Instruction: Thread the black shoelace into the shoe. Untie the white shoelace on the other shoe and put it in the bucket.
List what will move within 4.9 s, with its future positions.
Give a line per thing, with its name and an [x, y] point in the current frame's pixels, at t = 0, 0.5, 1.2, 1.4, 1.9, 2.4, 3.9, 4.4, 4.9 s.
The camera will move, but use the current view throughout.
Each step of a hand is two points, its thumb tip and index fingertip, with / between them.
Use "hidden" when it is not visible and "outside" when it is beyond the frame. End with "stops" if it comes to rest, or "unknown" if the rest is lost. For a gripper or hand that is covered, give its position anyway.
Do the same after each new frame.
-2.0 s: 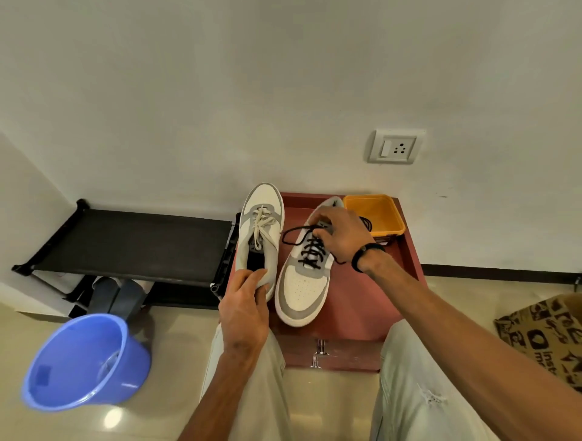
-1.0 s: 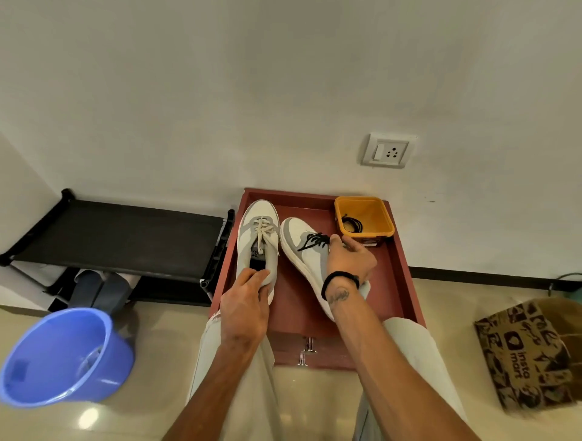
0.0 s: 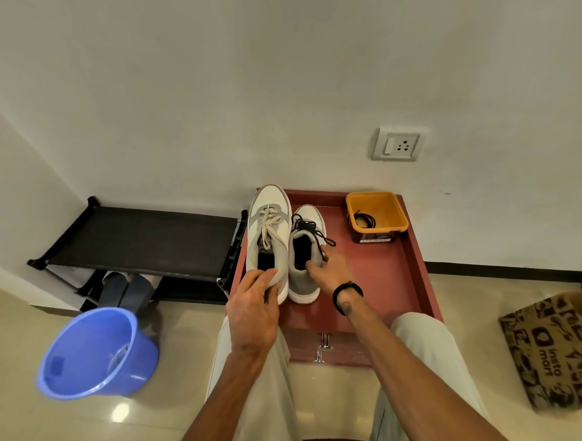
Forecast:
white and grey sneaker with black laces: [306, 253] [289, 260] [290, 257] [281, 253] [274, 258] stops
white and grey sneaker with white laces: [269, 240] [250, 221] [344, 272] [332, 281] [334, 301] [331, 307] [330, 310] [332, 320] [332, 319]
white shoelace: [268, 223] [251, 203] [345, 249] [333, 259] [338, 277] [336, 290] [334, 286] [334, 293] [332, 292]
left hand: [280, 285]/[273, 269] [265, 263]/[260, 248] [301, 289]/[292, 268] [277, 281]/[274, 262] [312, 296]/[305, 283] [334, 311]/[321, 293] [328, 301]/[331, 292] [327, 296]/[322, 295] [278, 272]/[266, 261]
right hand: [309, 262]/[314, 258] [288, 262]/[303, 225] [348, 338]/[358, 313] [346, 346]/[352, 319] [327, 356]/[338, 328] [343, 282]/[346, 284] [335, 308]/[336, 288] [338, 302]/[343, 300] [352, 291]/[357, 285]

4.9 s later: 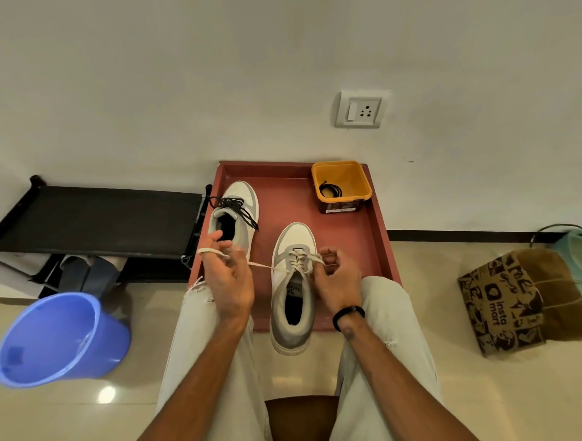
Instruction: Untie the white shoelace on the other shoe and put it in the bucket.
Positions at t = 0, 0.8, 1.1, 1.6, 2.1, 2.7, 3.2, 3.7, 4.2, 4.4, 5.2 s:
left hand: [236, 244]/[223, 234] [293, 283]/[279, 276] [277, 271]/[267, 279] [293, 275]/[292, 254] [288, 258]/[284, 257] [300, 273]/[293, 255] [280, 255]/[278, 247] [250, 250]/[243, 232] [291, 270]/[281, 268] [290, 269]/[281, 268] [287, 265]/[280, 260]
right hand: [314, 258]/[318, 253] [297, 286]/[306, 278] [320, 268]/[323, 274] [305, 275]/[311, 275] [306, 272]/[311, 276] [307, 270]/[313, 272] [311, 269]/[315, 272] [310, 269]/[314, 264] [296, 273]/[294, 260] [295, 265]/[294, 260] [292, 271]/[291, 256]

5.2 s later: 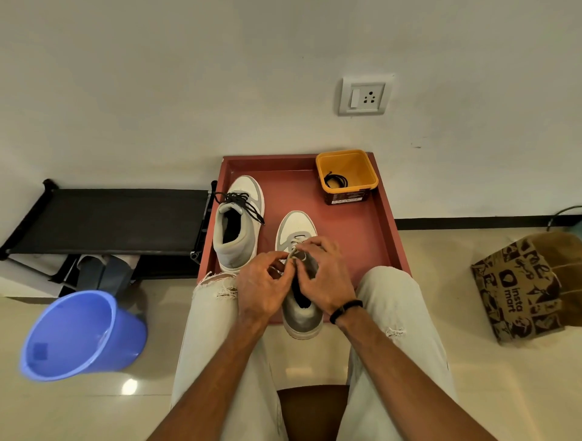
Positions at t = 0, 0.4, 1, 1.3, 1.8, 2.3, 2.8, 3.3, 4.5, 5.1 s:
white and grey sneaker with white laces: [299, 274] [299, 274] [299, 274] [300, 274] [300, 275] [300, 275] [302, 296] [301, 303] [307, 290] [308, 291]
white shoelace: [297, 246] [298, 248] [306, 247] [307, 248] [310, 248] [301, 245] [301, 265] [301, 266] [310, 264] [310, 267]
left hand: [293, 257]/[287, 252] [292, 257]/[286, 253] [291, 258]/[286, 255] [294, 260]/[289, 252] [291, 260]/[287, 256] [296, 266]/[297, 246] [288, 264]/[282, 265] [305, 281]/[303, 266] [302, 274]/[297, 265] [305, 279]/[296, 277]
right hand: [298, 263]/[297, 248] [302, 259]/[302, 256] [338, 238]/[340, 235] [340, 249]/[340, 246] [347, 235]/[346, 237] [305, 266]/[312, 237] [317, 274]/[324, 282] [313, 280]/[318, 285] [322, 275]/[326, 279] [322, 277]/[329, 281]

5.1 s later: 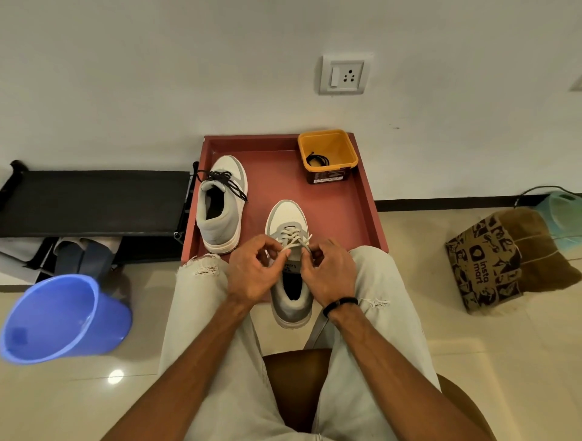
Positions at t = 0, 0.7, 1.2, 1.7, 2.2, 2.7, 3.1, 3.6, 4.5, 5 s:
left hand: [287, 251]/[279, 249] [289, 258]/[281, 242] [278, 250]/[276, 241] [278, 252]/[276, 240] [277, 252]/[274, 241] [277, 252]/[274, 242] [275, 250]/[272, 240] [274, 248]/[272, 225] [290, 244]/[289, 227] [262, 226]/[257, 227]
right hand: [303, 249]/[310, 253] [297, 250]/[291, 236] [307, 229]/[308, 231] [288, 251]/[286, 241] [298, 234]/[299, 233] [304, 233]/[305, 233] [297, 245]/[294, 242] [293, 249]/[305, 216] [305, 241]/[311, 251] [307, 242]/[312, 251]

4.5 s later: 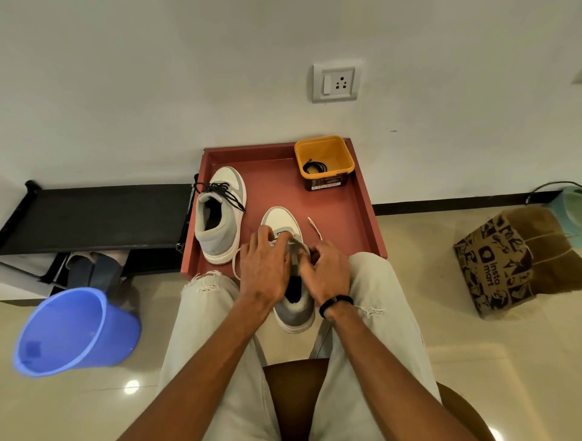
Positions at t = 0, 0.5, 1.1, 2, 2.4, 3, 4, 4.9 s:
white shoelace: [286, 242] [281, 240] [288, 238] [289, 238] [284, 240] [272, 244] stops
left hand: [286, 252]/[284, 236] [258, 235]/[253, 237] [282, 241]/[277, 240] [285, 246]/[279, 242] [271, 244]/[265, 242] [239, 247]/[235, 253] [276, 257]/[270, 245] [272, 255]/[269, 244]
right hand: [302, 249]/[308, 259] [303, 250]/[308, 258] [301, 248]/[307, 256] [301, 249]/[308, 257] [302, 247]/[307, 258] [303, 248]/[308, 259] [284, 248]/[286, 246] [283, 252]/[282, 240]

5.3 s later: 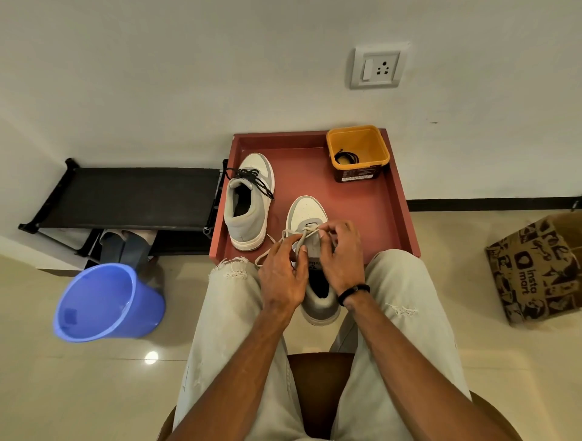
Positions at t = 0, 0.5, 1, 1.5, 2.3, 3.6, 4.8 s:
left hand: [302, 245]/[298, 234] [303, 245]/[299, 234] [303, 245]/[298, 234] [303, 246]/[298, 236] [303, 244]/[294, 230] [310, 234]/[305, 231] [295, 226]/[287, 225]
right hand: [322, 232]/[320, 230] [359, 221]/[357, 221] [314, 237]/[316, 225] [318, 239]/[315, 235] [318, 243]/[324, 227] [323, 236]/[328, 238] [324, 235]/[331, 240]

